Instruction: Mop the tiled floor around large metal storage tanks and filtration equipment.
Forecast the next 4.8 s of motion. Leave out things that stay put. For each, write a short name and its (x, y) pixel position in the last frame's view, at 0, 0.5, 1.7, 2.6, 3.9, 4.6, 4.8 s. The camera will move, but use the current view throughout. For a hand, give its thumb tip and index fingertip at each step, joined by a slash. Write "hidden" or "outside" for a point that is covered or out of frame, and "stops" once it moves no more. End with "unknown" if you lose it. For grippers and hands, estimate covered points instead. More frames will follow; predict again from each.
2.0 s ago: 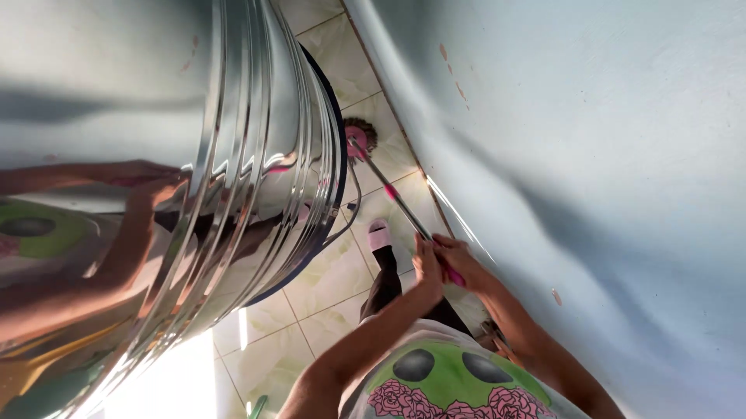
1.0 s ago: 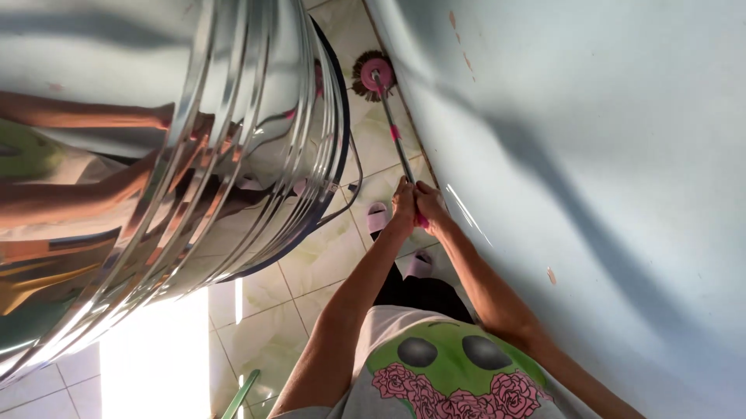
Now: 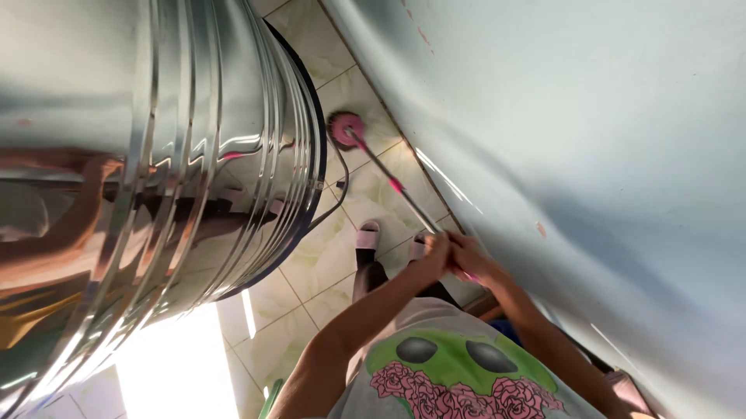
pink spin mop with metal handle: (396, 185) (375, 167) (367, 145) (405, 222) (354, 131) (397, 207) (371, 185)
left hand: (441, 231)/(448, 237) (395, 225)/(401, 232) (384, 209)/(394, 185) (466, 288)/(463, 278) (368, 196)/(374, 167) (426, 261)/(428, 254) (387, 243)/(389, 230)
right hand: (450, 240)/(439, 232) (390, 237)/(389, 226) (396, 217)/(394, 197) (467, 289)/(467, 279) (378, 176)/(381, 170) (427, 280)/(428, 263) (384, 264)/(385, 248)

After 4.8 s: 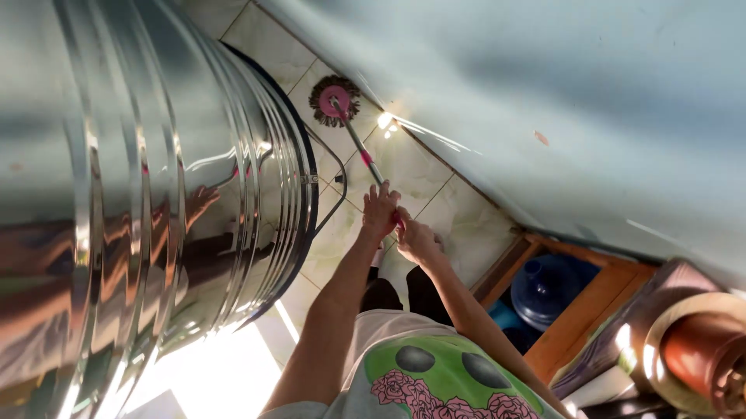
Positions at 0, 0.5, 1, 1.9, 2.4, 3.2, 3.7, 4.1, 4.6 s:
pink spin mop with metal handle: (366, 157) (426, 228) (354, 174) (400, 289) (385, 293) (333, 335) (325, 346) (348, 361) (391, 391)
left hand: (400, 211)/(399, 197) (468, 299)/(466, 290) (374, 236)/(376, 217) (443, 335)/(447, 327) (440, 323)/(438, 314) (344, 380)/(350, 390) (328, 399)/(326, 404) (366, 417)/(363, 417) outside
right hand: (403, 230)/(400, 215) (464, 323)/(476, 296) (365, 251)/(370, 232) (449, 368)/(453, 349) (415, 354)/(420, 332) (329, 412)/(331, 396) (321, 397)/(317, 402) outside outside

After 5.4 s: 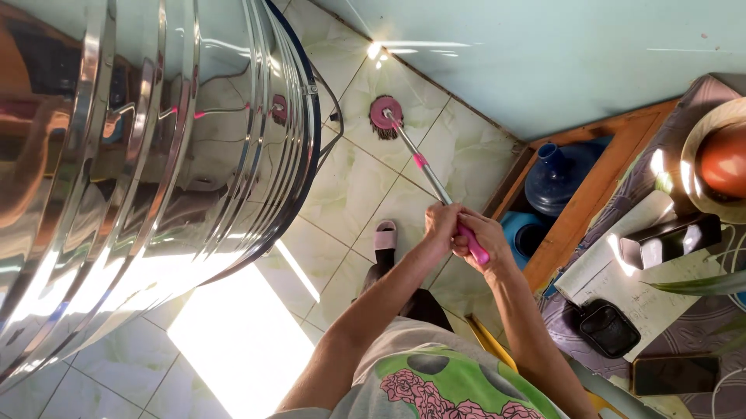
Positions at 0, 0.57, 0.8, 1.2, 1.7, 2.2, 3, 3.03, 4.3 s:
pink spin mop with metal handle: (420, 161) (400, 178) (402, 219) (397, 194) (425, 283) (416, 273) (385, 245) (389, 247) (388, 232)
left hand: (456, 204)/(456, 210) (426, 229)/(412, 220) (431, 269)/(419, 261) (422, 240)/(413, 234) (465, 313)/(456, 310) (445, 292)/(442, 290) (426, 272)/(421, 271) (428, 273)/(423, 271) (428, 262)/(415, 261)
right hand: (461, 214)/(450, 210) (428, 252)/(423, 255) (440, 292)/(430, 290) (431, 259)/(431, 277) (487, 358)/(478, 339) (475, 347)/(466, 322) (449, 307)/(442, 290) (451, 308)/(445, 292) (444, 287)/(439, 275)

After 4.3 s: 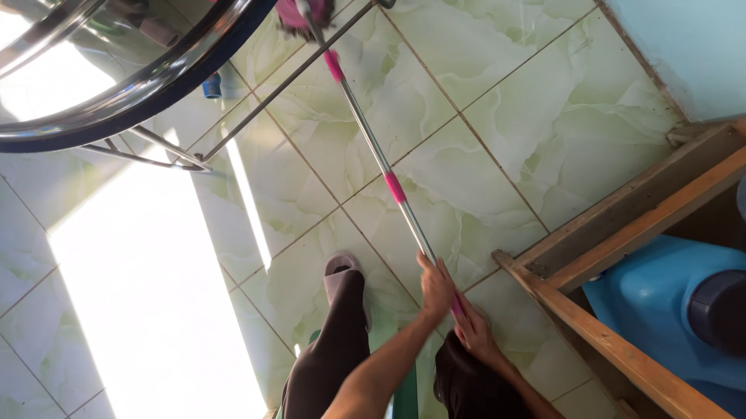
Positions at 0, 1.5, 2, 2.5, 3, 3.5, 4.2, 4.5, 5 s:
pink spin mop with metal handle: (395, 187) (353, 270) (396, 337) (346, 396) (238, 158) (253, 8) outside (212, 115) (186, 102)
left hand: (441, 260)/(421, 251) (414, 340)/(408, 335) outside outside (295, 298)/(297, 284) (297, 136)/(284, 114) (305, 124)/(295, 104) (295, 233)/(279, 214) (274, 213)/(266, 201)
right hand: (456, 313)/(453, 288) outside/(429, 412) unknown

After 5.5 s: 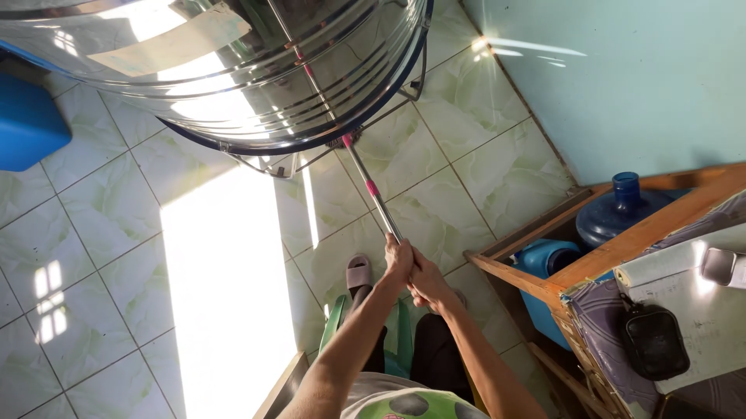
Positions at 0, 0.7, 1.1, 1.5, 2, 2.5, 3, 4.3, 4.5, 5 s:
pink spin mop with metal handle: (372, 189) (382, 196) (465, 246) (440, 247) (397, 218) (360, 228) (405, 230) (392, 161) (370, 169) (361, 206)
left hand: (404, 240)/(398, 238) (419, 249)/(419, 256) (540, 312)/(537, 314) (480, 291)/(479, 295) (423, 274)/(416, 275) (400, 268)/(396, 273) (438, 286)/(435, 289) (389, 212)/(385, 219) (364, 224)/(357, 230) (342, 251)/(335, 253)
right hand: (412, 265)/(405, 244) (426, 311)/(435, 282) (579, 405)/(576, 356) (485, 350)/(491, 317) (428, 327)/(434, 289) (413, 318)/(414, 281) (437, 329)/(438, 321) (376, 227)/(363, 237) (349, 240)/(333, 240) (317, 258)/(302, 265)

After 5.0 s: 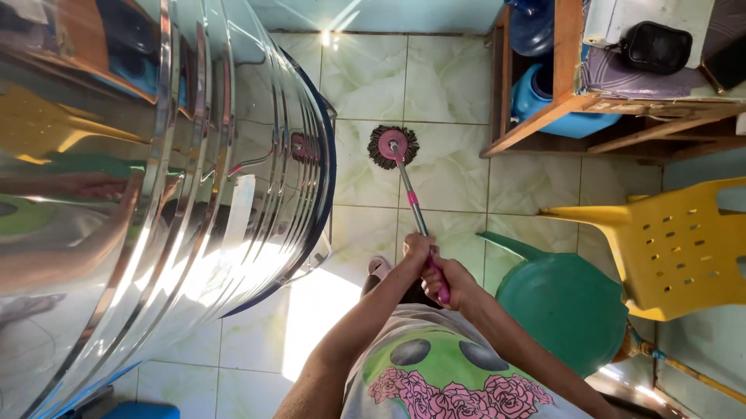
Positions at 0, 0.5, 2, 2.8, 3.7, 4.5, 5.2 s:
pink spin mop with metal handle: (411, 198) (384, 122) (373, 298) (366, 244) (386, 300) (410, 299) (442, 225)
left hand: (433, 237)/(432, 243) (385, 164)/(397, 173) (383, 374)/(381, 363) (385, 313)/(386, 305) (400, 377)/(408, 373) (400, 383)/(402, 365) (434, 298)/(432, 278)
right hand: (432, 254)/(431, 266) (392, 166)/(387, 183) (376, 336)/(380, 327) (381, 287)/(388, 278) (397, 351)/(398, 346) (400, 349)/(412, 325) (428, 273)/(437, 255)

